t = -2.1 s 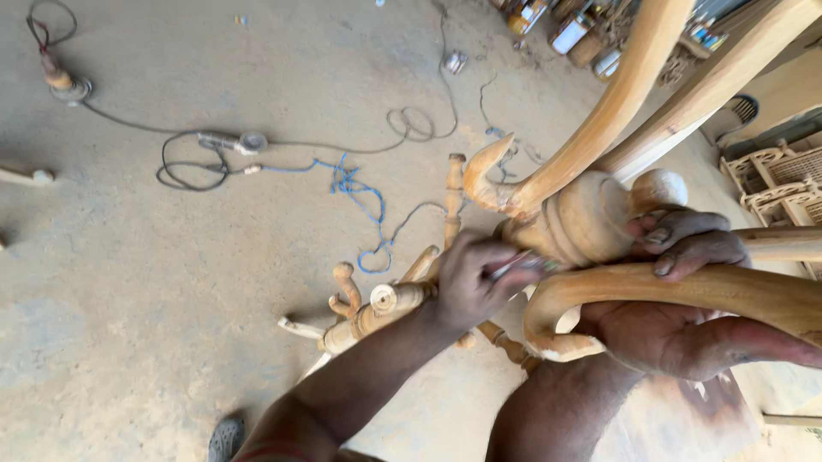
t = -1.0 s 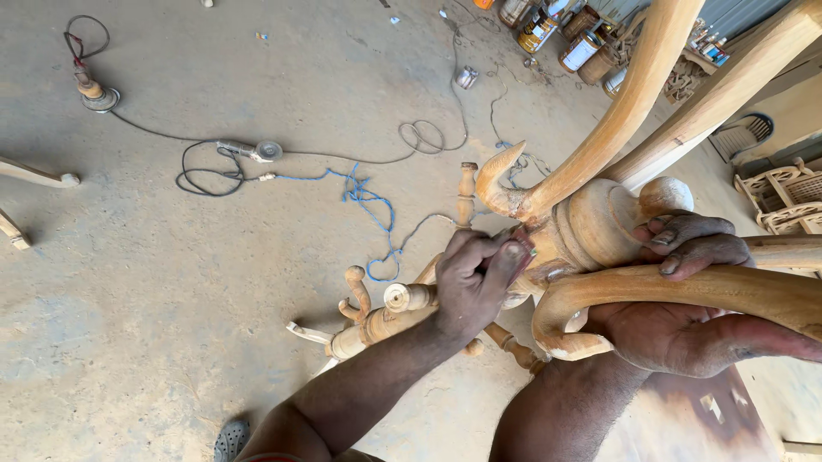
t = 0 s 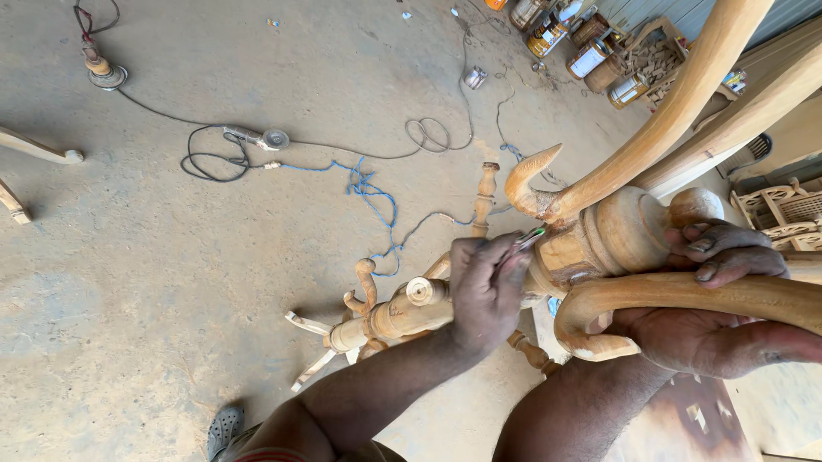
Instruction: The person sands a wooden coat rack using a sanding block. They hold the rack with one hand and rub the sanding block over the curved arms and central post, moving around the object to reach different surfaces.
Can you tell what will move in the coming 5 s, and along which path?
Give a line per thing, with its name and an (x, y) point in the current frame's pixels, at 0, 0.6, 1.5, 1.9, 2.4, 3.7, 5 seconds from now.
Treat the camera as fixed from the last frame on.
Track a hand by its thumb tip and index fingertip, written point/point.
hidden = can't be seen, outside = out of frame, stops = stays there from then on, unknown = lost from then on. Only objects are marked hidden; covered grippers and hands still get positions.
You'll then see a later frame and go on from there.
wooden coat rack with curved arms: (565, 253) (575, 247) (545, 265) (545, 265) (545, 265) (543, 295) (554, 289)
red-brown and green sanding block: (529, 239) (546, 240) (423, 342) (468, 306) (474, 263) (492, 271) (511, 246)
left hand: (519, 262)/(512, 246) (535, 253)/(540, 230) (425, 350)/(427, 332) (449, 332)/(456, 310) (731, 44)/(699, 32) (750, 137)/(723, 130) (757, 132)/(715, 140)
right hand: (814, 362)/(706, 283) (793, 367)/(707, 295) (640, 412)/(634, 368) (443, 358)/(478, 295) (510, 252)/(507, 232) (485, 264)/(517, 252) (492, 242)/(536, 207)

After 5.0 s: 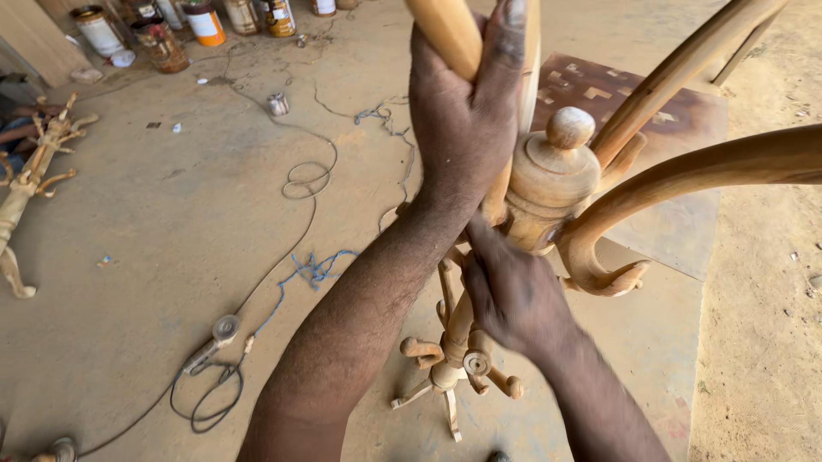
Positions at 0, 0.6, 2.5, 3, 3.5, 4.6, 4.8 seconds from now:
wooden coat rack with curved arms: (524, 228) (497, 252) hidden hidden hidden (522, 255) (507, 263)
red-brown and green sanding block: (467, 239) (503, 236) hidden hidden (581, 219) (553, 223) (553, 227)
left hand: (515, 23)/(493, 40) (544, 6)/(514, 13) unknown
right hand: (455, 253)/(448, 196) (512, 276)/(510, 233) (557, 190)/(556, 194) (540, 196)/(535, 188) (557, 210)/(549, 190) (553, 242)/(560, 232) (540, 217)/(536, 193)

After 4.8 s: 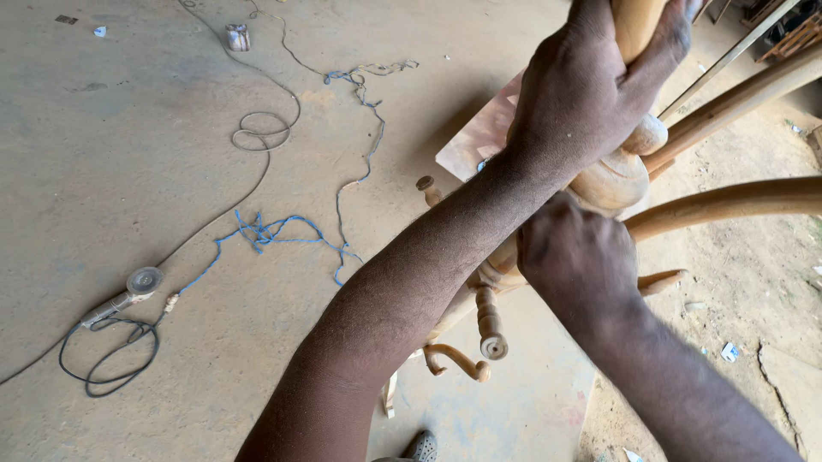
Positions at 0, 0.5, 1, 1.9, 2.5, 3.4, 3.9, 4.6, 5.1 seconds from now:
wooden coat rack with curved arms: (509, 261) (527, 259) (527, 260) (518, 274) (535, 263) (533, 261) (531, 241) (472, 279) (472, 279)
red-brown and green sanding block: (564, 234) (565, 244) (560, 234) (515, 167) (564, 256) (562, 237) (604, 325) (366, 348) (286, 254)
left hand: (704, 21)/outside (707, 23)/(651, 9) (715, 31)/(661, 11) (723, 42)/(667, 24) (728, 39)/(673, 16) (721, 37)/(670, 12) (607, 151)/(584, 99) outside (158, 343)/(151, 356)
right hand: (552, 222)/(551, 197) (566, 275)/(592, 218) (541, 227)/(543, 222) (533, 226)/(537, 224) (577, 289)/(578, 254) (549, 228)/(554, 213) (476, 307)/(480, 279) (362, 335)/(360, 309) (288, 265)/(295, 248)

